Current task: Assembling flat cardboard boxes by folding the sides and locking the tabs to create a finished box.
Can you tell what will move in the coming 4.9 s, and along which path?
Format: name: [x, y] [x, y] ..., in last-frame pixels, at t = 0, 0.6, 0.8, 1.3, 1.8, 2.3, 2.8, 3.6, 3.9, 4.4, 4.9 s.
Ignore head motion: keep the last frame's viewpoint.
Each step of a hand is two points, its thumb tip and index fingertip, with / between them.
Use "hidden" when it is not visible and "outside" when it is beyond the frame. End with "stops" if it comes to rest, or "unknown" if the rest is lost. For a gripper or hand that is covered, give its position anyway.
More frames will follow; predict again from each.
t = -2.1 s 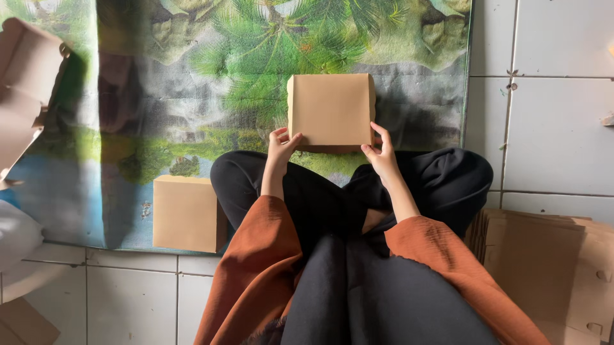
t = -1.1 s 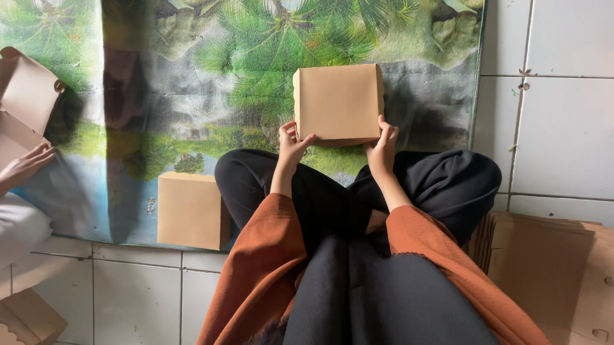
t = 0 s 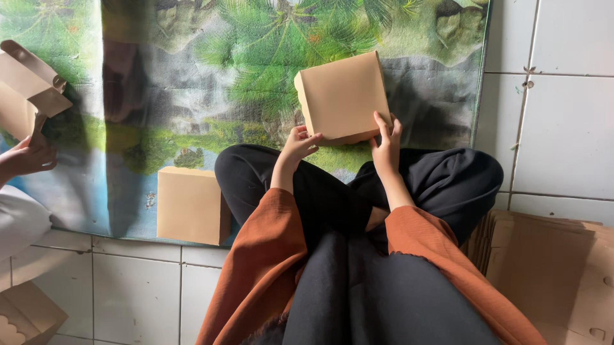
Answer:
closed brown cardboard box: [342, 99] [341, 101] [341, 101] [344, 104] [349, 105] [350, 104] [355, 93] [350, 97] [348, 101] stops
left hand: [324, 133]/[308, 127] [324, 141]/[309, 135] [324, 141]/[310, 135] [332, 155]/[305, 122] [321, 148]/[310, 134] [316, 147]/[312, 136] [323, 131]/[313, 120] [315, 129]/[312, 94] [312, 140]/[313, 106] [298, 111]/[303, 118] [314, 120]/[314, 121]
right hand: [371, 140]/[376, 113] [369, 143]/[375, 115] [368, 144]/[374, 115] [373, 146]/[391, 111] [385, 142]/[390, 123] [389, 140]/[391, 118] [381, 134]/[401, 108] [384, 128]/[390, 95] [368, 143]/[376, 103] [371, 141]/[356, 126] [382, 124]/[388, 120]

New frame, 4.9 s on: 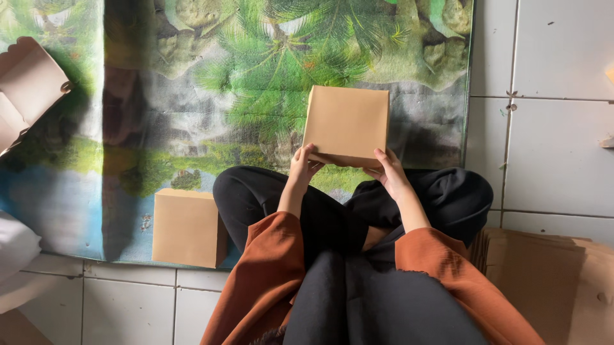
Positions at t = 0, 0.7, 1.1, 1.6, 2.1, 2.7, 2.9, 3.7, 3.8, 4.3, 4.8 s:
closed brown cardboard box: [346, 126] [339, 118] [340, 120] [345, 122] [346, 119] [357, 119] [358, 122] [271, 103] [217, 131] [160, 239] [169, 239]
left hand: [311, 142]/[310, 143] [325, 144]/[313, 144] [327, 146]/[313, 143] [316, 140]/[317, 139] [328, 154]/[306, 135] [337, 163]/[323, 139] [348, 172]/[324, 142] [239, 171]/[234, 161] [185, 190]/[187, 177] [163, 283]/[177, 273] [180, 271]/[189, 275]
right hand: [375, 146]/[381, 142] [346, 154]/[355, 157] [374, 132]/[383, 139] [371, 138]/[383, 107] [367, 150]/[371, 136] [344, 165]/[336, 138] [339, 169]/[335, 140] [380, 172]/[379, 157] [381, 171]/[379, 158] [383, 175]/[382, 162] [385, 178]/[382, 166]

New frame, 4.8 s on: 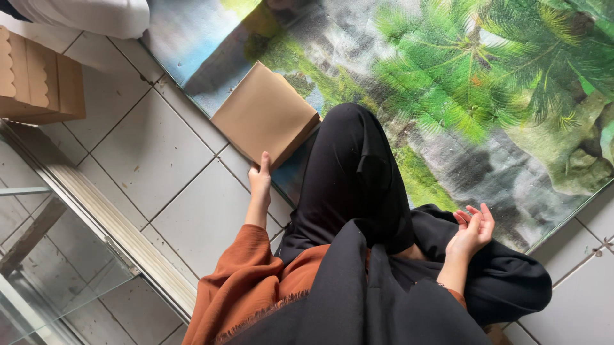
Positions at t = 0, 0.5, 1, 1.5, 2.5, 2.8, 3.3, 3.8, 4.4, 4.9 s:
unfolded scalloped cardboard box blank: outside outside outside outside outside outside outside outside outside [569, 165]
left hand: [268, 146]/[258, 155] [297, 144]/[265, 108] [283, 154]/[284, 119] [368, 148]/[365, 156] [455, 200]/[456, 206] [458, 199]/[459, 206] [465, 207]/[466, 213] [515, 288]/[519, 290] [546, 257]/[555, 248] [461, 137]/[459, 133]
right hand: [478, 216]/[484, 205] [481, 218]/[486, 209] [480, 217]/[484, 208] [528, 262]/[533, 251] outside outside outside outside [524, 326]/[541, 319] [457, 245]/[469, 229]

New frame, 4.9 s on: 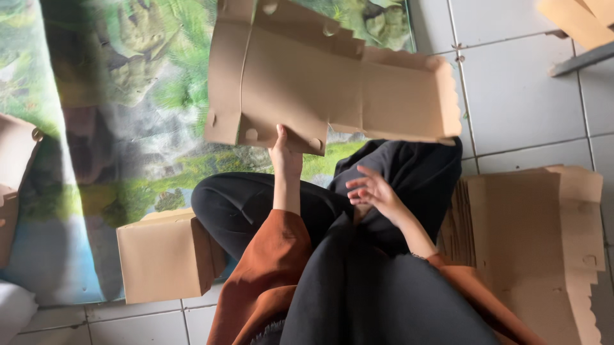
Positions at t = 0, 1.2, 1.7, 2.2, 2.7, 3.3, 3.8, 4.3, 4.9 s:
unfolded scalloped cardboard box blank: [331, 86] [306, 48] [301, 43] [304, 42] [303, 46] [301, 42] [300, 39] [298, 43] [301, 50]
left hand: [280, 126]/[278, 122] [249, 143]/[228, 136] [270, 139]/[263, 135] [284, 145]/[279, 138] [307, 157]/[293, 127] [312, 157]/[297, 129] [312, 151]/[296, 127] [309, 149]/[294, 127] [306, 152]/[295, 127]
right hand: [359, 193]/[359, 168] [360, 75]/[357, 62] [365, 124]/[378, 110] [335, 144]/[343, 118] [342, 148]/[336, 122] [333, 156]/[335, 127] [333, 155]/[335, 126] [333, 160]/[339, 136] [337, 161]/[339, 137]

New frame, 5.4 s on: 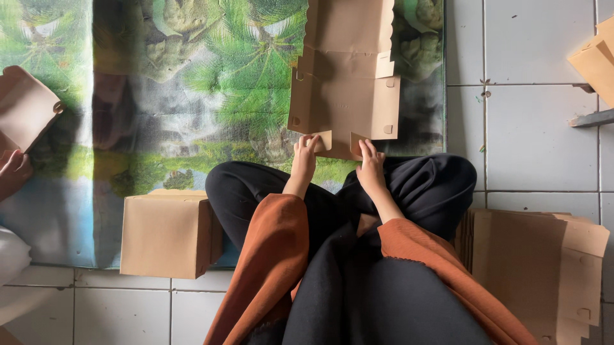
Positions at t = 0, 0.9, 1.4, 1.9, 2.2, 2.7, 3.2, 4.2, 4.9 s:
unfolded scalloped cardboard box blank: [346, 67] [340, 77] [341, 77] [340, 73] [339, 73] [339, 74] [338, 73] [335, 77] [316, 86]
left hand: [312, 157]/[316, 137] [322, 150]/[322, 137] [344, 170]/[347, 145] [349, 167]/[348, 141] [349, 168]/[347, 141] [347, 166]/[346, 140] [347, 167]/[347, 140] [297, 140]/[287, 134] [324, 147]/[329, 146]
right hand: [360, 167]/[360, 140] [369, 139]/[368, 142] [364, 132]/[368, 119] [361, 160]/[349, 135] [361, 161]/[350, 134] [354, 155]/[363, 132] [345, 155]/[361, 132] [334, 167]/[344, 154] [384, 126]/[390, 116]

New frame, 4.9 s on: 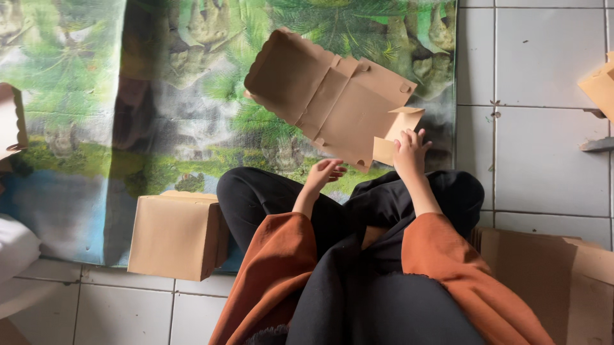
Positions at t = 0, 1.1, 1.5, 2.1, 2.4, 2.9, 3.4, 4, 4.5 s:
unfolded scalloped cardboard box blank: [331, 102] [341, 126] [343, 123] [342, 124] [342, 124] [341, 125] [339, 124] [339, 119] [339, 118]
left hand: [337, 161]/[342, 160] [332, 178]/[335, 160] [361, 180]/[362, 160] [360, 175]/[361, 158] [360, 176]/[359, 158] [353, 179]/[356, 160] [314, 162]/[320, 155] [313, 169]/[327, 149] [322, 168]/[329, 153]
right hand: [397, 143]/[402, 134] [387, 155]/[385, 147] [387, 151]/[404, 135] [369, 174]/[363, 159] [385, 170]/[377, 156] [397, 169]/[401, 158] [370, 174]/[361, 173] [350, 179]/[333, 153] [339, 171]/[335, 156]

